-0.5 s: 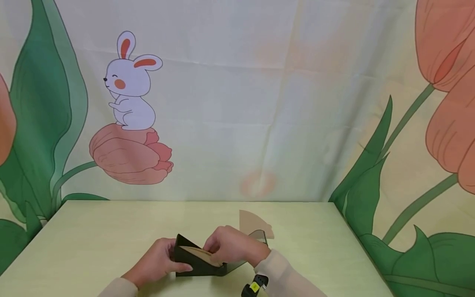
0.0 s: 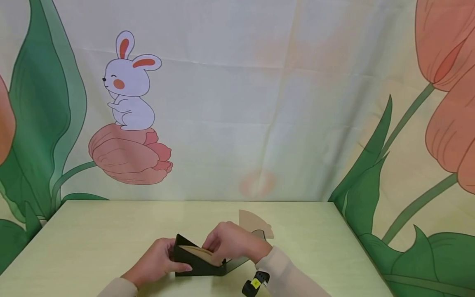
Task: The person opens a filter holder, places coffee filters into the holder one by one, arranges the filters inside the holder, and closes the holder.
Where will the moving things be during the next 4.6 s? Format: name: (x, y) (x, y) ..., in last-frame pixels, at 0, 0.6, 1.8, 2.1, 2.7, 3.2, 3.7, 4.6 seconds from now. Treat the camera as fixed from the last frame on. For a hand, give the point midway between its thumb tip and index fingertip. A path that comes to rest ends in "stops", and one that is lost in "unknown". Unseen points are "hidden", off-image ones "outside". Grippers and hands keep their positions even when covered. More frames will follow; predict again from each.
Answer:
right hand: (207, 245) (203, 244) (208, 234) (223, 211) (242, 206) (243, 211) stops

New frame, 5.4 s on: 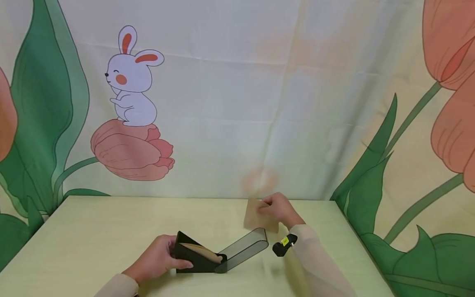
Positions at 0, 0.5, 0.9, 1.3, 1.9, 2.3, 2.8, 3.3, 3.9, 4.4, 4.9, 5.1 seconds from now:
brown paper coffee filter: (260, 216) (258, 210) (249, 208) (238, 210) (222, 224) (214, 231) (207, 237) (204, 241) (203, 238) (202, 244) (198, 248) (199, 248)
right hand: (256, 204) (249, 200) (243, 199) (233, 200) (217, 211) (210, 218) (203, 225) (199, 230) (199, 231) (196, 234) (195, 245) (196, 247)

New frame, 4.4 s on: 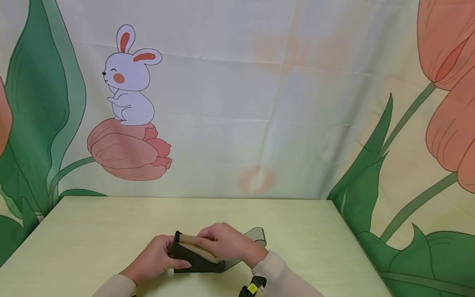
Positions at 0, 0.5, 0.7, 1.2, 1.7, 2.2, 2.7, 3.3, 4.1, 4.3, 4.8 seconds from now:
right hand: (194, 234) (193, 245) (194, 247) (193, 248) (210, 229) (237, 228) (246, 231) (233, 225) (196, 224) (189, 226) (185, 229)

